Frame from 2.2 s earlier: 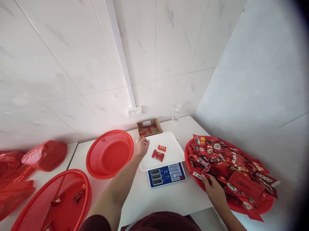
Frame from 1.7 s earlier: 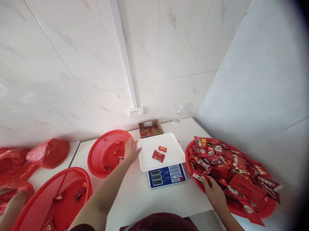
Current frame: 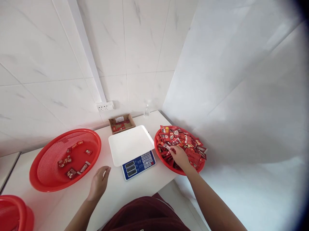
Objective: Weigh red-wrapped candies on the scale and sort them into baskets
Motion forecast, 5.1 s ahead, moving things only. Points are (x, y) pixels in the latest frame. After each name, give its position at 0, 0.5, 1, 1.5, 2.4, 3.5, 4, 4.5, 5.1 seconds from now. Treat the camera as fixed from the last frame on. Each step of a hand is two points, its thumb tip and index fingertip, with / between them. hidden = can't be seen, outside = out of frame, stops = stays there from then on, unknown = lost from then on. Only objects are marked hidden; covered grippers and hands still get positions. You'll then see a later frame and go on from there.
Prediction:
handful of red-wrapped candies: (168, 147) (167, 144) (170, 148) (171, 151) (179, 140) (167, 138) (163, 139) (175, 135) (134, 134)
left hand: (110, 169)/(110, 170) (119, 174)/(120, 175) (123, 174)/(125, 175) (123, 174)/(125, 176) (122, 175)/(124, 175) (123, 176)/(125, 177) (124, 176)/(126, 177) (122, 178)/(124, 178) (119, 179)/(122, 180)
right hand: (171, 150)/(168, 147) (168, 144)/(168, 146) (169, 146)/(170, 147) (171, 152)/(169, 151) (175, 141)/(176, 143) (165, 137)/(166, 136) (161, 137)/(165, 138) (171, 135)/(173, 134) (133, 136)/(136, 136)

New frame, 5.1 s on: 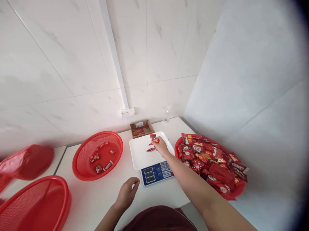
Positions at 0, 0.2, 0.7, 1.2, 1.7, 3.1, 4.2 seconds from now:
red plastic mesh basket: (35, 205) (35, 205) (35, 205) (35, 205) (35, 205) (35, 205) outside
handful of red-wrapped candies: (154, 139) (150, 148) (148, 153) stops
left hand: (139, 181)/(141, 184) (135, 184)/(137, 187) (138, 182)/(141, 183) (138, 183)/(139, 185) (140, 184)/(142, 185) (135, 187)/(138, 188) (78, 179)/(61, 175)
right hand: (153, 141)/(155, 142) (153, 146)/(156, 146) (156, 146)/(156, 144) (193, 158)/(191, 152) (192, 157)/(190, 156) (153, 158)/(152, 151) (192, 181)/(192, 176)

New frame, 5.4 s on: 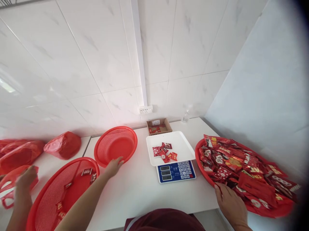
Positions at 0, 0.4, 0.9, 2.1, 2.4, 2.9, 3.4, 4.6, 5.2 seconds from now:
red plastic mesh basket: (116, 146) (123, 152) stops
handful of red-wrapped candies: (165, 152) (165, 152) (170, 148) (121, 153) stops
plain red flat packet: hidden hidden hidden hidden hidden hidden hidden (227, 168) (194, 190)
left hand: (118, 160)/(120, 157) (158, 165)/(155, 152) (175, 153)/(172, 146) (181, 151)/(178, 144) (171, 147)/(172, 146) (140, 145)/(135, 142) (144, 157)/(143, 152) (178, 181)/(176, 174) (196, 180)/(192, 176)
right hand: (216, 187)/(216, 184) (216, 187)/(216, 184) (215, 187)/(215, 184) (215, 185)/(215, 183) (216, 184)/(214, 181) (223, 170)/(221, 162) (243, 159)/(241, 157) (236, 164)/(234, 158) (198, 185)/(190, 177)

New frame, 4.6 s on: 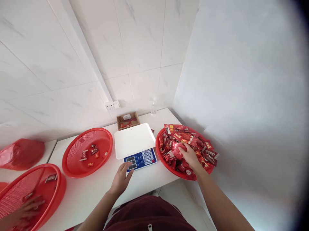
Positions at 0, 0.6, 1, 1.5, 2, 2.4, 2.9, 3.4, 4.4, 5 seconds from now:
plain red flat packet: (178, 150) (149, 174) (138, 148) (133, 142) stops
red and white patterned packet: hidden (140, 174) (125, 148) (119, 144) stops
bunch of red candy packets: hidden hidden hidden hidden hidden (168, 157) (175, 151) (149, 138) (139, 139) (138, 139)
left hand: (131, 170)/(132, 164) (143, 167)/(144, 164) (121, 149)/(121, 147) (116, 163)/(118, 162) (118, 165)/(120, 164) (119, 167)/(120, 166) (119, 168)/(121, 167) (118, 170)/(119, 169) (112, 173)/(114, 172) (114, 172)/(117, 171)
right hand: (179, 147)/(180, 142) (143, 170)/(141, 165) (136, 146)/(138, 142) (189, 162)/(192, 154) (187, 151)/(182, 143) (168, 160)/(170, 152) (174, 152)/(174, 148) (148, 136)/(150, 133) (138, 140)/(141, 135) (134, 140)/(137, 136)

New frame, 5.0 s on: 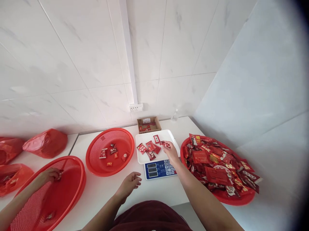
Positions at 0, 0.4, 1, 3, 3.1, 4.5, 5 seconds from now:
red plastic mesh basket: (51, 194) (51, 194) (51, 194) (70, 154) (76, 150) (114, 146) (114, 146)
bunch of red candy packets: (165, 145) (151, 191) (163, 190) hidden hidden hidden hidden
left hand: (142, 178)/(141, 177) (150, 181)/(150, 177) (151, 169)/(149, 167) (79, 170)/(81, 161) (76, 170)/(82, 162) (158, 160)/(157, 146) (153, 142)/(156, 141)
right hand: (162, 146)/(163, 142) (151, 191)/(148, 190) (161, 188)/(158, 174) (191, 173)/(189, 170) stops

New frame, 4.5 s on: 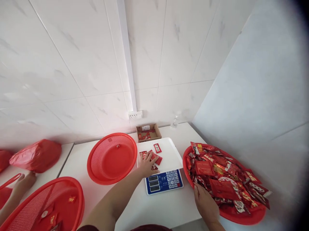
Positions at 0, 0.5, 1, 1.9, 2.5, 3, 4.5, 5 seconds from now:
plain red flat packet: (156, 158) (156, 158) (156, 158) (156, 158) (158, 151) (153, 148) (118, 170) (118, 170)
red and white patterned packet: (143, 155) (142, 153) (120, 162) stops
left hand: (160, 173)/(158, 157) (154, 152)/(157, 150) (145, 167)/(146, 153) (150, 149)/(148, 148) (162, 158)/(159, 146) (153, 148)/(154, 147) unknown

